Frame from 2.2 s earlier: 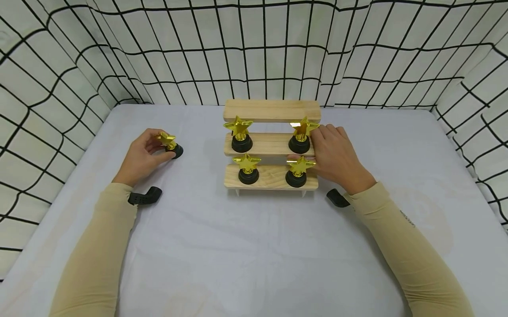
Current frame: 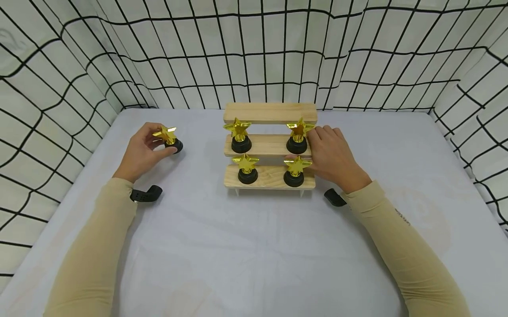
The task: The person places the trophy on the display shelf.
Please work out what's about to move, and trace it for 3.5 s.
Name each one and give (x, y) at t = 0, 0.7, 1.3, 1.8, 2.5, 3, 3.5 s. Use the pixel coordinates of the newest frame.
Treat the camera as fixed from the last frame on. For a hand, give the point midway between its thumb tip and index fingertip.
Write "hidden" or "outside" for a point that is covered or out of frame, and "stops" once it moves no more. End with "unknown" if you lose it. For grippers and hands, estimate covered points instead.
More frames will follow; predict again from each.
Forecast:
gold star trophy with black base: (170, 139) (169, 122) (186, 107) (207, 94) (249, 87) (262, 98) (267, 98)
left hand: (164, 142) (163, 125) (179, 111) (201, 97) (242, 91) (253, 100) (257, 99)

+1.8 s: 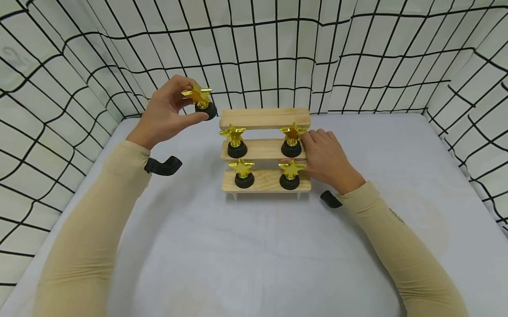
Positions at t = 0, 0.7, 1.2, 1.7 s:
gold star trophy with black base: (202, 101) (242, 94) (255, 104) (261, 104)
left hand: (196, 105) (236, 98) (247, 106) (251, 105)

